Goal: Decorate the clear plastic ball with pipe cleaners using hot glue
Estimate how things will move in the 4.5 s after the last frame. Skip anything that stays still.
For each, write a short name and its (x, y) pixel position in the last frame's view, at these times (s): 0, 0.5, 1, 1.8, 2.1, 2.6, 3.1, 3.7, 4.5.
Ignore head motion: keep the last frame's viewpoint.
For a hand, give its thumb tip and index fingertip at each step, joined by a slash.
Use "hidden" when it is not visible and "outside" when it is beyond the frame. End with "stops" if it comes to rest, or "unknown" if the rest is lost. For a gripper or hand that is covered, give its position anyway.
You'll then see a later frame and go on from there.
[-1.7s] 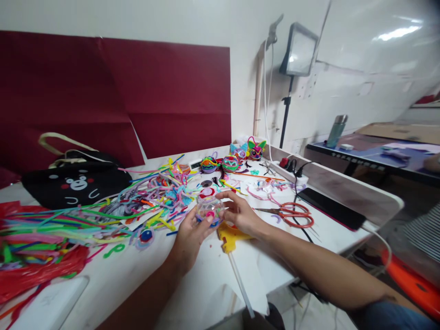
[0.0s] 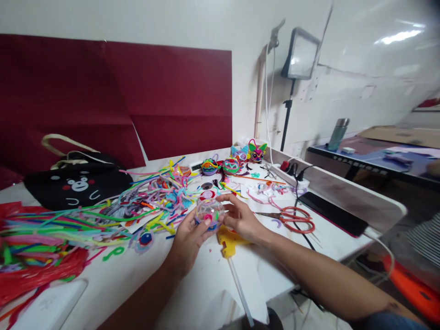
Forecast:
right hand: (218, 221)/(217, 202) (218, 222)/(217, 202) (215, 219)/(217, 202) (213, 219)/(217, 202) (212, 219)/(217, 202) (215, 212)/(218, 202) (213, 220)/(217, 203) (212, 221)/(217, 203) (239, 220)/(232, 212)

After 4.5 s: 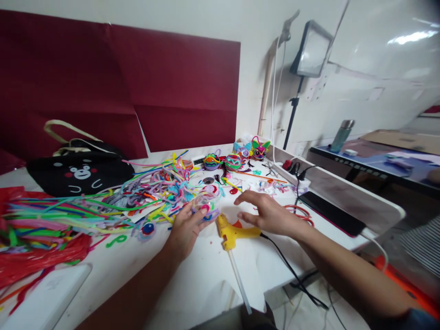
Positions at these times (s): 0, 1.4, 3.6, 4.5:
clear plastic ball decorated with pipe cleaners: (204, 208) (194, 198) (200, 199) (201, 199)
yellow hot glue gun: (228, 234) (236, 210) (243, 211) (242, 213)
left hand: (209, 208)/(205, 194) (200, 202)/(188, 187) (208, 212)/(193, 188) (206, 208)/(193, 188)
right hand: (241, 215)/(234, 207) (250, 232)/(237, 218) (261, 231)/(244, 225) (259, 236)/(245, 226)

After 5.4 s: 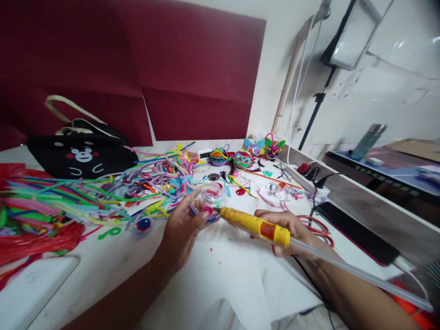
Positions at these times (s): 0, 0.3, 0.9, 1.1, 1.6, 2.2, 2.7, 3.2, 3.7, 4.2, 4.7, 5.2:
clear plastic ball decorated with pipe cleaners: (206, 205) (206, 205) (206, 207) (205, 207) (200, 201) (191, 200) (203, 204) (206, 205) (211, 207) (213, 209) stops
yellow hot glue gun: (256, 226) (255, 226) (255, 229) (254, 231) (246, 250) (230, 245) stops
left hand: (211, 209)/(203, 187) (210, 210)/(206, 190) (211, 210)/(208, 197) (209, 208)/(207, 197) (202, 203)/(199, 193) (197, 200)/(191, 187) (208, 210)/(201, 188) (212, 212)/(200, 190) (216, 213)/(206, 192) (218, 215)/(209, 193) (215, 212)/(212, 194) (215, 211)/(212, 194)
right hand: (276, 260)/(255, 239) (275, 258)/(256, 239) (275, 263)/(254, 239) (272, 263)/(255, 241) (263, 275)/(247, 248) (245, 262)/(237, 244) (209, 211)/(215, 186) (209, 209)/(216, 191) (213, 209)/(220, 191) (217, 211)/(222, 190) (217, 211)/(222, 190) (221, 200)/(223, 191)

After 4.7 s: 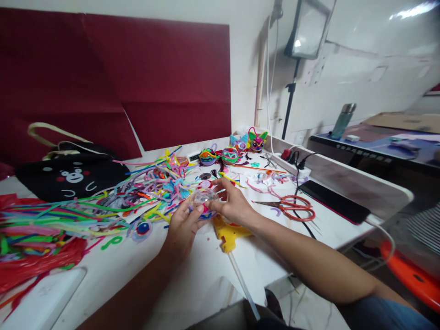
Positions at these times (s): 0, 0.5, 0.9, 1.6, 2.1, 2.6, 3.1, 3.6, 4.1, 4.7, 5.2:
left hand: (204, 205)/(201, 190) (204, 204)/(202, 191) (204, 204)/(201, 192) (204, 205)/(201, 193) (203, 204)/(201, 193) (198, 201)/(202, 192) (194, 202)/(201, 193) (193, 202)/(200, 193) (192, 202)/(200, 193) (192, 201)/(199, 191) (204, 205)/(202, 191)
right hand: (206, 204)/(210, 186) (208, 193)/(211, 186) (206, 208)/(209, 186) (206, 207)/(209, 186) (207, 207)/(211, 187) (206, 207)/(210, 187) (206, 205)/(211, 187) (206, 205)/(211, 187) (211, 190)/(212, 187) (214, 186)/(214, 187) (213, 187)/(213, 188)

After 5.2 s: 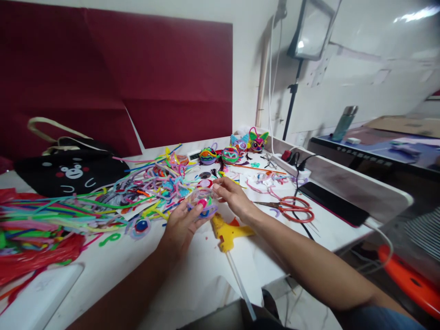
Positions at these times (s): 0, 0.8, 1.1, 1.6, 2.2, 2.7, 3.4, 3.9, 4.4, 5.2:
clear plastic ball decorated with pipe cleaners: (203, 204) (200, 204) (198, 203) (197, 201) (195, 196) (194, 197) (198, 197) stops
yellow hot glue gun: (224, 234) (224, 234) (224, 234) (224, 234) (222, 233) (223, 235) (239, 219) (237, 218) stops
left hand: (203, 204)/(201, 190) (203, 204)/(200, 189) (202, 204)/(198, 188) (200, 203)/(195, 187) (204, 207)/(188, 185) (203, 205)/(186, 183) (203, 210)/(189, 185) (202, 212)/(193, 187) stops
right hand: (213, 186)/(212, 187) (211, 188)/(210, 185) (210, 186)/(210, 183) (216, 191)/(215, 185) (241, 241)/(227, 227) (241, 241)/(231, 232) (254, 238)/(240, 225) stops

